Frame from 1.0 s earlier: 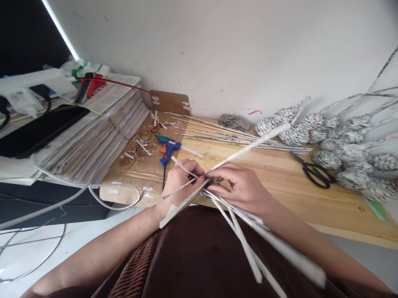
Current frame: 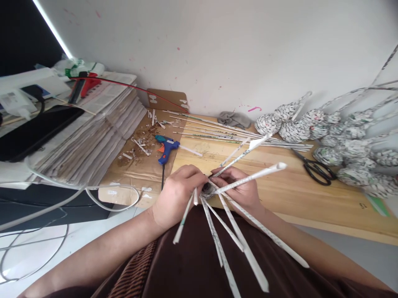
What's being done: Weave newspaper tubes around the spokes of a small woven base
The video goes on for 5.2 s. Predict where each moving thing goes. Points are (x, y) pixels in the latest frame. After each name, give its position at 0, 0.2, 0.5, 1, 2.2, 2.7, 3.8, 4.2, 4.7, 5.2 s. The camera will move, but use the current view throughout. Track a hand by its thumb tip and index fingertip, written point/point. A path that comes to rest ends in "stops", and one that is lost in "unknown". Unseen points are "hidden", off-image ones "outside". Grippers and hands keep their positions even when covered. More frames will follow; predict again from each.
right hand: (212, 181)/(212, 174) (213, 183)/(212, 174) (215, 183)/(212, 177) (214, 184)/(214, 184) (217, 180)/(212, 179) (218, 181)/(212, 180) (209, 192)/(217, 191) (211, 181)/(212, 178) stops

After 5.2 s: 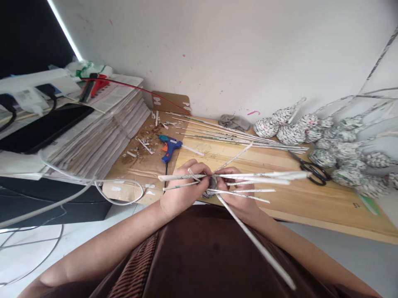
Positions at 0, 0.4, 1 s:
left hand: (205, 176)/(210, 177) (205, 180)/(212, 181) (211, 179)/(215, 183)

